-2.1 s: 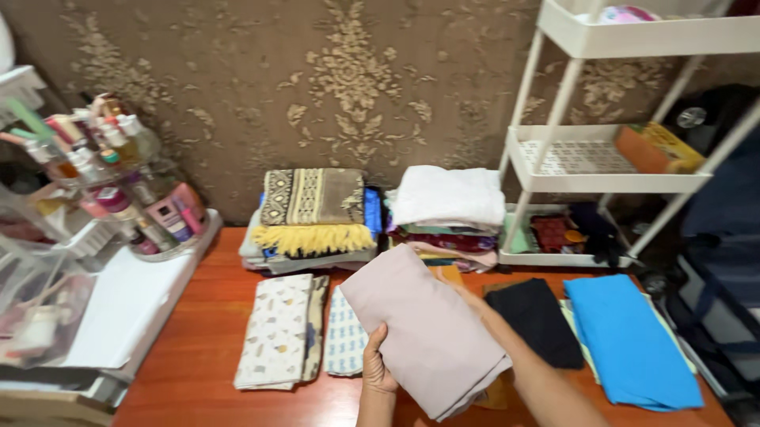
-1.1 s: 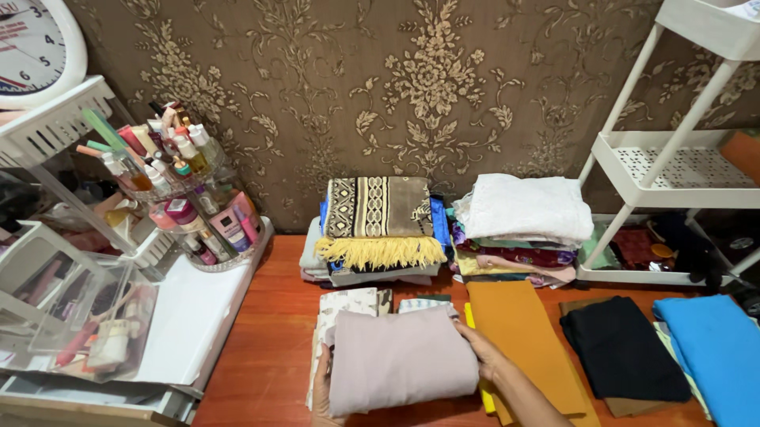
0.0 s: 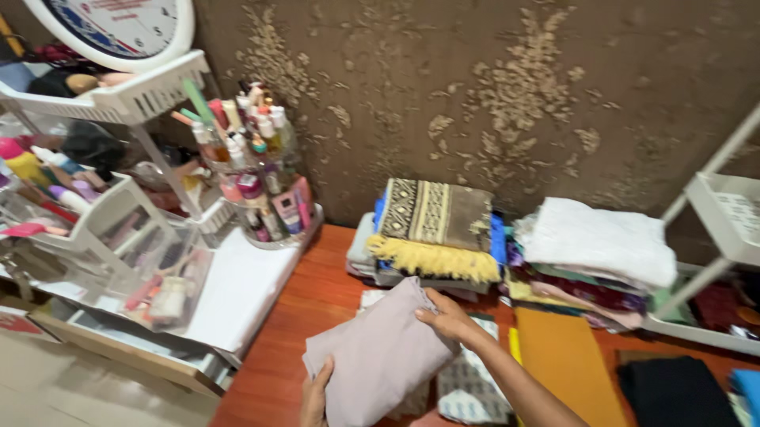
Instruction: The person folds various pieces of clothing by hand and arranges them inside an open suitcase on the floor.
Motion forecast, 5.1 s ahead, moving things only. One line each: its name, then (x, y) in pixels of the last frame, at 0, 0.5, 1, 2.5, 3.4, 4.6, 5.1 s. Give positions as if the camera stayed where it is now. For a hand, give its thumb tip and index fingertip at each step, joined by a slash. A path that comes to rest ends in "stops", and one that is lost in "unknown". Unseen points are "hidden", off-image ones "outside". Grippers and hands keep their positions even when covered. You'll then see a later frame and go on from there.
folded pale mauve cloth: (378, 356) (301, 277) (298, 265) (316, 238) hidden hidden hidden
left hand: (331, 358)/(334, 348) (278, 318)/(278, 310) (305, 311)/(304, 311) (461, 303)/(431, 265) outside/(600, 348) outside outside
right hand: (417, 313)/(421, 290) (329, 237)/(332, 216) (323, 301)/(322, 274) (580, 368)/(624, 348) outside outside outside

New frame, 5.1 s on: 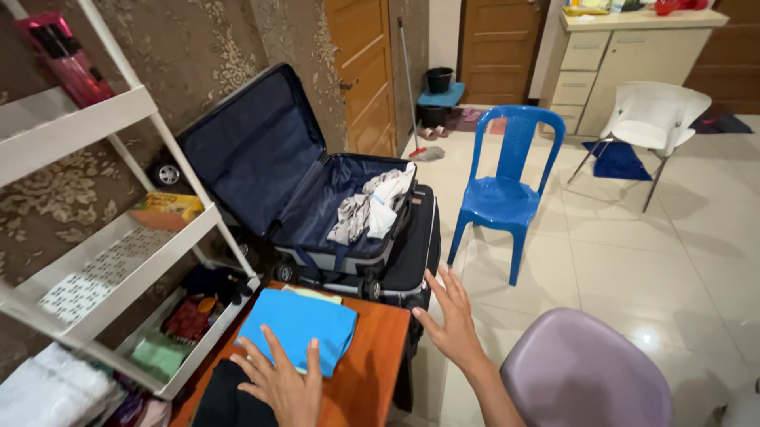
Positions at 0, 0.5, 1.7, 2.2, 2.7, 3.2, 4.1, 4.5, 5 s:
white cloth bundle with blue band: (384, 208) (384, 208) (384, 208) (384, 208) (355, 205) (270, 267) (265, 328) (269, 333) (259, 326)
left hand: (315, 342)/(263, 329) (332, 282)/(292, 268) (350, 262)/(323, 247) (353, 246)/(331, 237) (336, 247)/(330, 246) (270, 279)/(260, 278) (214, 360)/(215, 355) (219, 361)/(216, 360) (201, 368)/(203, 365)
right hand: (416, 312)/(428, 273) (384, 281)/(389, 247) (373, 247)/(375, 226) (374, 244)/(374, 230) (357, 205)/(348, 203) (301, 276)/(290, 275) (282, 314)/(284, 316) (271, 319)/(269, 318) (262, 310)/(263, 310)

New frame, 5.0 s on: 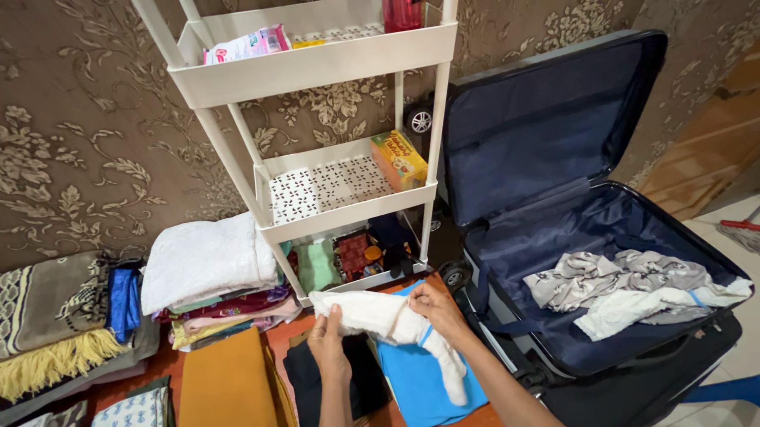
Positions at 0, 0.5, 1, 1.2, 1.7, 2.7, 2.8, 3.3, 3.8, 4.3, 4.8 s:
white cloth bundle with blue band: (395, 323) (368, 334) (366, 335) (370, 339) (375, 345) (375, 347) (374, 346) (385, 344) (392, 343) (414, 351) (414, 351)
left hand: (335, 311)/(339, 306) (322, 338)/(301, 339) (353, 338)/(342, 332) (354, 344)/(340, 336) (354, 343)/(342, 335) (417, 350)/(401, 343) (410, 345)/(394, 343) (402, 348)/(395, 345) (400, 355)/(386, 344) (437, 331)/(412, 305) (564, 307)/(551, 274)
right hand: (411, 302)/(412, 302) (413, 310)/(414, 304) (398, 357)/(398, 338) (402, 351)/(403, 339) (404, 358)/(398, 345) (424, 346)/(425, 332) (428, 342)/(426, 331) (433, 341)/(428, 337) (430, 337)/(432, 332) (474, 310)/(469, 304) (627, 299)/(621, 287)

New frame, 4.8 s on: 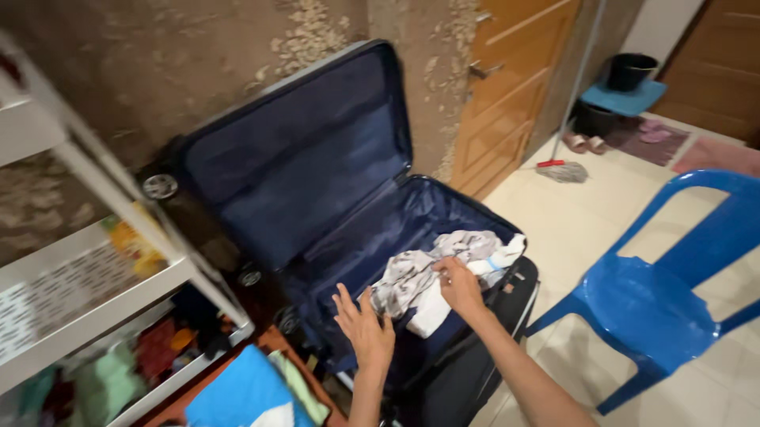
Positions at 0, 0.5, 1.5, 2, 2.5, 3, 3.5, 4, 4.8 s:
white cloth bundle with blue band: (457, 285) (454, 282) (305, 335) (259, 333) (240, 352) (201, 418) outside outside outside
left hand: (388, 314)/(366, 288) (414, 310)/(401, 284) (312, 327)/(278, 296) (299, 363)/(292, 339) (225, 401)/(212, 380) outside outside outside outside
right hand: (446, 277)/(438, 268) (471, 269)/(463, 263) (316, 309)/(309, 293) (271, 293)/(272, 283) (287, 283)/(282, 253) (275, 339)/(270, 334) (279, 407)/(292, 419) (245, 411)/(243, 396) outside/(251, 426)

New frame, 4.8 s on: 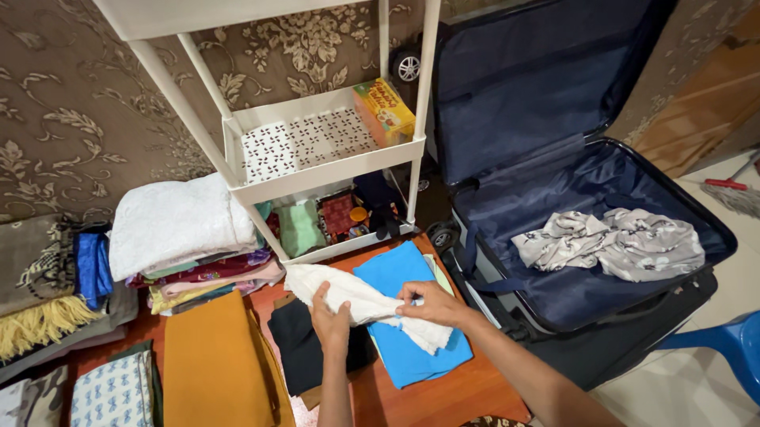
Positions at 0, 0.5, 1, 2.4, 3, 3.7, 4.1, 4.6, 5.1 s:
white cloth bundle with blue band: (394, 321) (394, 321) (394, 321) (357, 317) (359, 318) (385, 313) (380, 312) (366, 323) (352, 329)
white cloth bundle with blue band: (368, 300) (365, 301) (365, 302) (345, 296) (344, 299) (374, 296) (368, 298) (361, 306) (363, 307)
left hand: (347, 304)/(327, 284) (346, 305)/(327, 282) (346, 306)/(323, 283) (315, 293)/(316, 278) (321, 291)/(317, 277) (348, 312)/(353, 276) (341, 306)/(330, 279) (320, 299)/(313, 291) (302, 345)/(306, 336)
right hand: (397, 311)/(412, 307) (400, 305)/(413, 300) (406, 318)/(416, 306) (354, 299)/(350, 273) (336, 287)/(330, 263) (365, 274)/(360, 275) (360, 290)/(356, 274) (401, 329)/(394, 288) (402, 294)/(376, 265)

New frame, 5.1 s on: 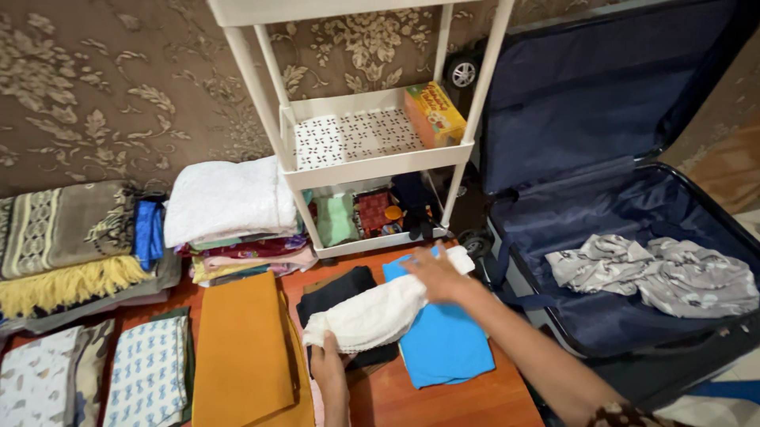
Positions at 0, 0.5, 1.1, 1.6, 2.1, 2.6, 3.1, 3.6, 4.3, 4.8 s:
white cloth bundle with blue band: (378, 321) (367, 328) (375, 324) (373, 319) (376, 321) (370, 317) (371, 320) (380, 315) (371, 314) (385, 307)
white cloth bundle with blue band: (386, 304) (383, 300) (390, 287) (386, 279) (422, 273) (426, 270) (424, 272) (424, 271) (388, 293) (396, 292)
left hand: (323, 332)/(328, 325) (331, 331)/(319, 323) (321, 330)/(308, 324) (342, 323)/(336, 301) (326, 325)/(320, 315) (317, 329)/(325, 311) (319, 328)/(330, 324) (340, 314)/(337, 313) (330, 317)/(339, 301) (337, 304)/(346, 281)
right hand: (427, 295)/(403, 265) (377, 327)/(370, 313) (387, 292)/(386, 292) (381, 293)/(379, 280) (427, 276)/(421, 262) (426, 280)/(427, 257) (421, 279)/(421, 261) (422, 278)/(422, 263) (372, 326)/(356, 307) (352, 331)/(356, 300)

